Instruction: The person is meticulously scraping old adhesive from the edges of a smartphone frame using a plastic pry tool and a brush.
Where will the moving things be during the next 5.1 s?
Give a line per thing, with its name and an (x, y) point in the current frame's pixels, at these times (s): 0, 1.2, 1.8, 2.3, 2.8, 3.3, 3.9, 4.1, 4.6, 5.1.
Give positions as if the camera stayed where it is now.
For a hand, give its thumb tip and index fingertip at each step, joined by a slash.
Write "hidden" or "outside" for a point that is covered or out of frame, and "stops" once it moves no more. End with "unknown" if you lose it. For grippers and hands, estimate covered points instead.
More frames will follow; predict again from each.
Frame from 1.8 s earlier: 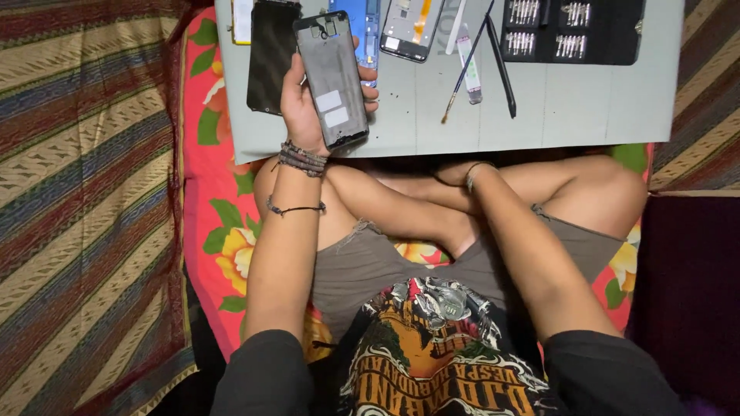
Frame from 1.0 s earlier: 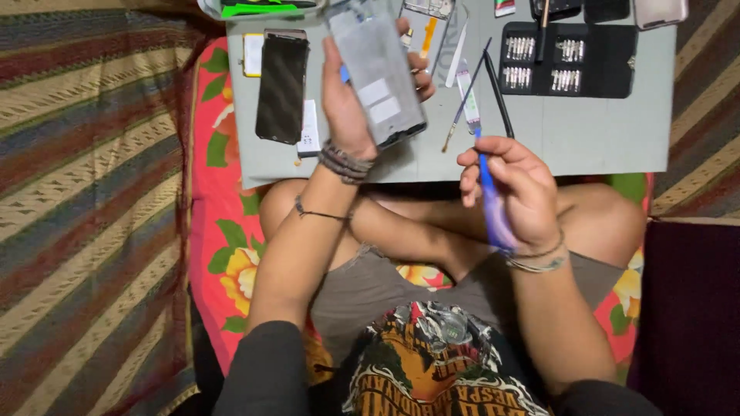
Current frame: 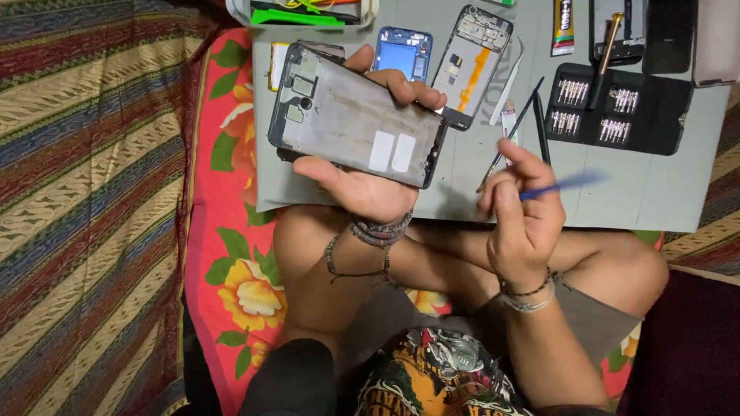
gray smartphone frame with two white stickers: (357, 116) (409, 140) (410, 138) (411, 140) (419, 142) (446, 181) (442, 136) (427, 126) (414, 162) (427, 183)
blue plastic pry tool: (543, 190) (569, 221) (537, 219) (524, 219) (524, 222) (523, 241) (522, 216) (498, 200) (477, 213) (498, 220)
left hand: (297, 174)/(365, 57) (349, 190)/(431, 97) (344, 169)/(425, 95) (346, 157)/(423, 100) (357, 157)/(435, 103) (358, 217)/(455, 131) (397, 103)/(471, 105) (386, 102)/(450, 92) (362, 176)/(423, 111) (379, 221)/(428, 127)
right hand: (503, 182)/(505, 145) (535, 202)/(565, 202) (515, 192)/(517, 187) (502, 194)/(509, 184) (503, 198)/(506, 189) (496, 202)/(494, 175) (512, 215)/(494, 194) (510, 208)/(494, 191) (489, 223)/(480, 195) (505, 232)/(494, 207)

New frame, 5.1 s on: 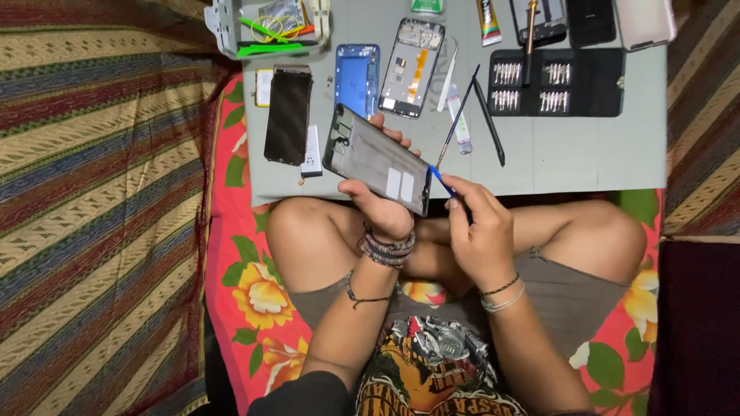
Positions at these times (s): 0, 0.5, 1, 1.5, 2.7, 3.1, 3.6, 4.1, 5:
gray smartphone frame with two white stickers: (377, 161) (392, 157) (365, 158) (371, 160) (363, 167) (368, 165) (380, 173) (359, 166) (387, 169)
blue plastic pry tool: (447, 188) (437, 168) (462, 166) (444, 170) (426, 174) (420, 174) (413, 169) (414, 170) (411, 160)
left hand: (333, 190)/(378, 118) (355, 184)/(393, 120) (315, 193)/(363, 115) (320, 197)/(366, 121) (320, 190)/(365, 130) (326, 173)/(369, 133) (340, 183)/(381, 140) (315, 181)/(356, 132) (347, 176)/(387, 133)
right hand: (457, 199)/(440, 177) (459, 190)/(438, 175) (481, 192)/(463, 171) (466, 192)/(446, 176) (449, 195)/(427, 181) (445, 194)/(425, 181) (439, 189)/(417, 175) (443, 189)/(419, 176) (439, 185)/(417, 170)

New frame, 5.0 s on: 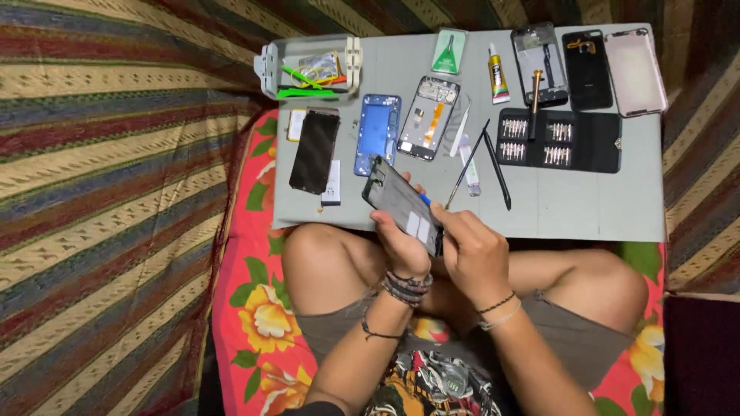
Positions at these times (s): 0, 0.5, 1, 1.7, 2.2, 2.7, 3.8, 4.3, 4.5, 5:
gray smartphone frame with two white stickers: (402, 207) (379, 200) (421, 225) (436, 204) (425, 203) stops
blue plastic pry tool: (425, 200) (467, 225) (485, 218) (466, 200) (415, 201) (411, 196) (421, 168) hidden hidden hidden
left hand: (364, 212)/(403, 173) (335, 218)/(371, 167) (387, 279)/(369, 191) (400, 210)/(410, 197) (393, 213)/(402, 195) stops
right hand: (452, 225)/(431, 209) (465, 229)/(452, 217) (478, 215)/(469, 212) (473, 215)/(462, 189) (436, 224)/(421, 206) (427, 216)/(417, 199) (431, 192)/(425, 171) (426, 201)/(420, 179) (430, 192)/(426, 172) (424, 194)/(421, 176)

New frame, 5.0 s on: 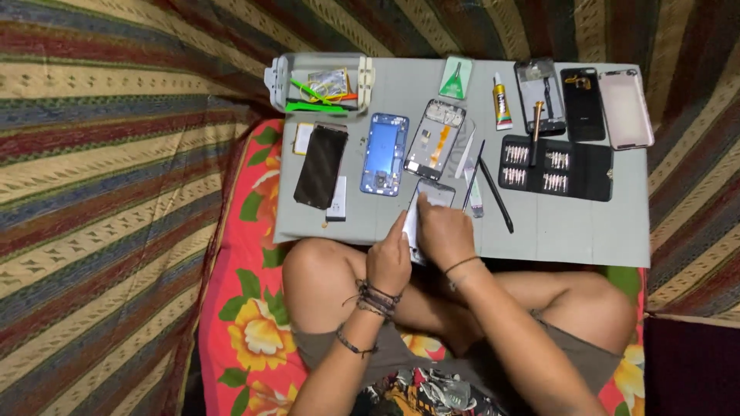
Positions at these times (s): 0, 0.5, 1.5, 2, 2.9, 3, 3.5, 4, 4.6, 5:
blue plastic pry tool: hidden hidden hidden (419, 197) (425, 187) (423, 193) (422, 193) (425, 189) (429, 184) (428, 180)
right hand: (427, 215)/(423, 198) (428, 213)/(423, 195) (430, 206)/(425, 193) (425, 217)/(423, 202) (438, 209)/(433, 194) (435, 214)/(430, 198) (438, 209)/(431, 198) (436, 216)/(427, 207) (442, 207)/(435, 186) (442, 206)/(435, 184)

